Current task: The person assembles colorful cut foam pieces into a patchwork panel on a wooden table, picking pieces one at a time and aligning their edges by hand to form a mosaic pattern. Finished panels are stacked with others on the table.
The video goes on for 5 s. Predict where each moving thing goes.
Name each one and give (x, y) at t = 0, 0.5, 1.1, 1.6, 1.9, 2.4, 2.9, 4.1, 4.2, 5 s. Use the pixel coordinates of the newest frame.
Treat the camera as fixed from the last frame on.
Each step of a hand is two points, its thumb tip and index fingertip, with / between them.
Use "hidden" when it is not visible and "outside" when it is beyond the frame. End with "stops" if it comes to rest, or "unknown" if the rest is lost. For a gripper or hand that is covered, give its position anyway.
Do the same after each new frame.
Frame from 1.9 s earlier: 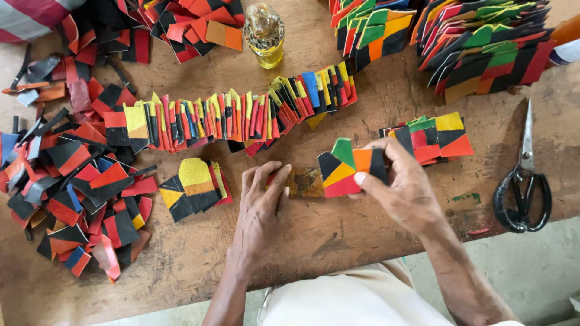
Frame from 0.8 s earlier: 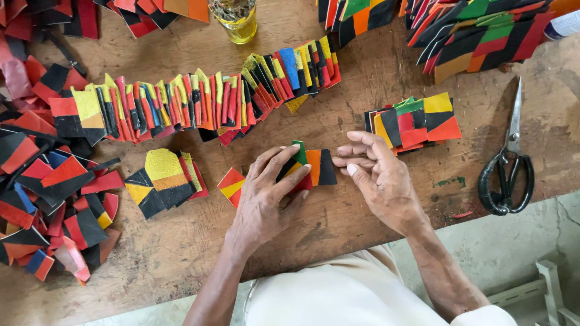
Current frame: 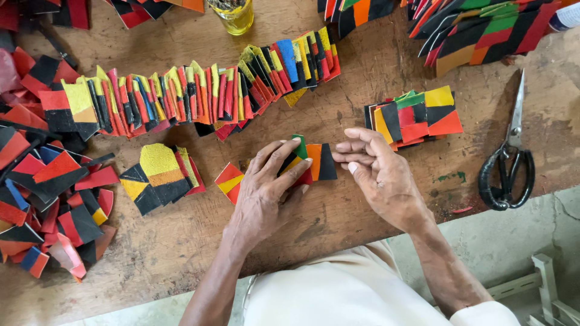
small red patchwork piece with yellow wedge: (231, 182) (238, 184) (246, 187) (274, 178) (274, 176) (279, 176) (280, 177) (277, 178) (278, 179) (284, 176)
left hand: (303, 189)/(307, 162) (292, 189)/(283, 148) (264, 214)/(240, 170) (284, 200)/(275, 166) (284, 196)/(272, 159) (292, 197)/(259, 144) (294, 200)/(260, 147) (292, 200)/(242, 145) (293, 200)/(243, 145) (299, 199)/(260, 139)
right hand: (352, 162)/(348, 132) (314, 180)/(304, 147) (314, 182)/(295, 155) (315, 182)/(296, 153) (313, 186)/(295, 156) (312, 187)/(296, 156) (314, 189)/(297, 157) (315, 190)/(296, 159) (315, 190)/(296, 160) (317, 186)/(302, 154)

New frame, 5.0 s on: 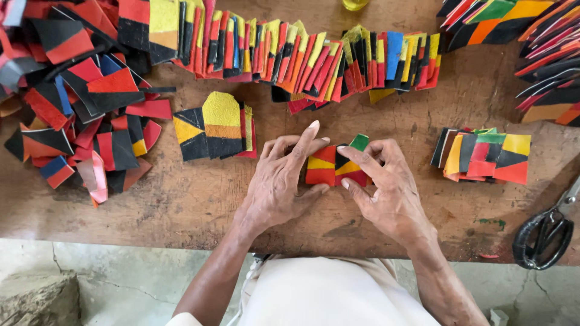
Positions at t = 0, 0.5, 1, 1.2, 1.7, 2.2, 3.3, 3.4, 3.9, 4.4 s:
patchwork piece with green peak and orange and black stripes: (353, 165) (353, 162) (362, 160) (362, 161) (359, 166) (367, 171) stops
small red patchwork piece with yellow wedge: (321, 166) (319, 164) (320, 163) (320, 162) (318, 161) (321, 151) stops
left hand: (323, 192)/(313, 121) (319, 183)/(309, 118) (280, 162)/(273, 127) (287, 156)/(283, 132) (330, 165)/(329, 144) (338, 154)/(332, 128) (341, 149)/(337, 126) (339, 152)/(336, 128) (336, 153)/(334, 125) (340, 151)/(338, 123)
right hand: (345, 185)/(343, 149) (341, 184)/(340, 146) (364, 167)/(370, 135) (361, 170)/(366, 134) (353, 161)/(356, 132) (351, 156)/(352, 142) (352, 152)/(355, 141) (353, 151)/(356, 141) (350, 160)/(352, 142) (351, 149)/(353, 143)

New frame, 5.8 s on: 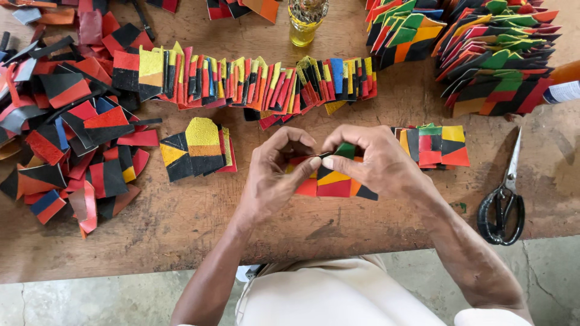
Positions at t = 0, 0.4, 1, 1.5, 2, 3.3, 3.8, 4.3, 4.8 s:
patchwork piece with green peak and orange and black stripes: (346, 177) (341, 148) (346, 141) (346, 136) (345, 135) (341, 133) (337, 141) (346, 142) (380, 160)
small red patchwork piece with yellow wedge: (304, 172) (301, 161) (303, 161) (301, 153) (300, 152) (300, 141) (296, 147) (303, 150) (333, 168)
left hand: (316, 164)/(311, 150) (313, 143)/(304, 121) (319, 160)/(315, 135) (317, 160)/(309, 124) (315, 160)/(312, 132) (319, 157)/(311, 130) (314, 157)/(314, 140) (323, 152)/(326, 143) (345, 170)/(337, 147)
right hand: (326, 162)/(328, 146) (331, 173)/(327, 155) (337, 156)/(334, 148) (335, 156)/(336, 142) (331, 155)/(333, 143) (332, 155)/(331, 140) (323, 155)/(322, 144) (337, 153)/(338, 145) (374, 168)/(381, 153)

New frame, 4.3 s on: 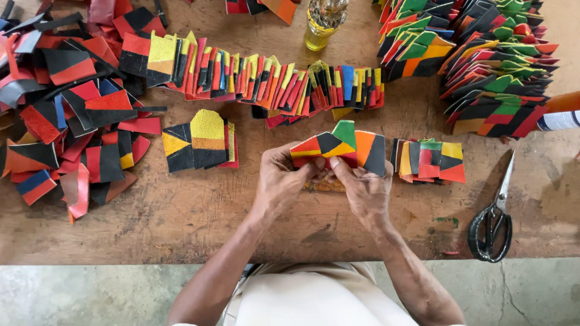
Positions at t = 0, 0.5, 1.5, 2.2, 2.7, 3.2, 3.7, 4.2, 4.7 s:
patchwork piece with green peak and orange and black stripes: (352, 148) (378, 170) (453, 152) stops
small red patchwork piece with yellow wedge: (306, 152) (333, 173) (416, 151) stops
tapered green, orange, black and yellow patchwork piece: hidden hidden hidden (365, 92) (383, 132) (307, 158) (327, 169) (352, 161) (325, 174)
small red, yellow and black patchwork piece: hidden hidden hidden hidden (420, 159) (323, 185) (327, 219) (281, 157) (275, 162)
left hand: (323, 157)/(327, 148) (343, 176)/(337, 152) (347, 115)/(345, 74) (354, 108)/(364, 67) (322, 74)/(339, 58) (317, 203)/(312, 171) (313, 223)/(322, 214) (291, 181)/(296, 156) (291, 182)/(293, 162)
right hand: (336, 158)/(337, 150) (371, 177)/(379, 162) (395, 124)/(404, 111) (356, 102)/(361, 96) (393, 151)/(403, 145) (344, 177)/(340, 157) (324, 173)/(335, 149) (354, 164)/(365, 144) (360, 170)/(365, 149)

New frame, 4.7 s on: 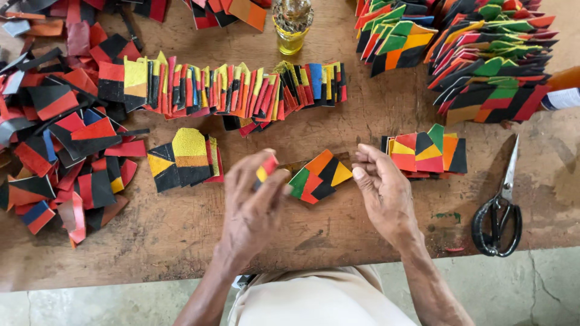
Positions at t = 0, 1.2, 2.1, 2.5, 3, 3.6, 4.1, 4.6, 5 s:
tapered green, orange, black and yellow patchwork piece: (319, 177) (309, 184) stops
small red, yellow and black patchwork piece: (266, 171) (249, 170) (249, 170) (249, 170) (253, 167) (259, 175) (260, 180) stops
left hand: (286, 188)/(285, 169) (301, 212)/(308, 174) (304, 211)/(311, 173) (308, 212)/(316, 168) (285, 208)/(289, 157) (285, 206)/(286, 177) (284, 207)/(274, 152) (273, 206)/(269, 151) (276, 217)/(267, 158)
right hand: (357, 169)/(361, 146) (354, 185)/(352, 159) (354, 182)/(350, 160) (334, 179)/(329, 156) (320, 198)/(318, 162) (319, 208)/(306, 172) (337, 210)/(317, 175) (305, 202)/(294, 172) (309, 203)/(296, 169)

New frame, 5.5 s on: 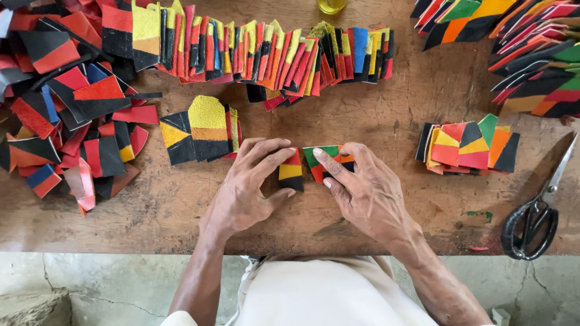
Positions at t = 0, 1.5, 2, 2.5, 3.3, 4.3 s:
small red, yellow and black patchwork piece: (290, 170) (301, 166) (301, 166) (303, 167) (303, 165) (303, 162)
left hand: (290, 197)/(294, 149) (300, 194)/(297, 154) (301, 191)/(298, 157) (310, 202)/(292, 132) (297, 190)/(299, 158) (293, 169)/(281, 135)
right hand: (326, 183)/(317, 152) (329, 181)/(320, 149) (329, 182)/(320, 149) (332, 182)/(324, 149) (330, 182)/(324, 149) (331, 179)/(326, 141)

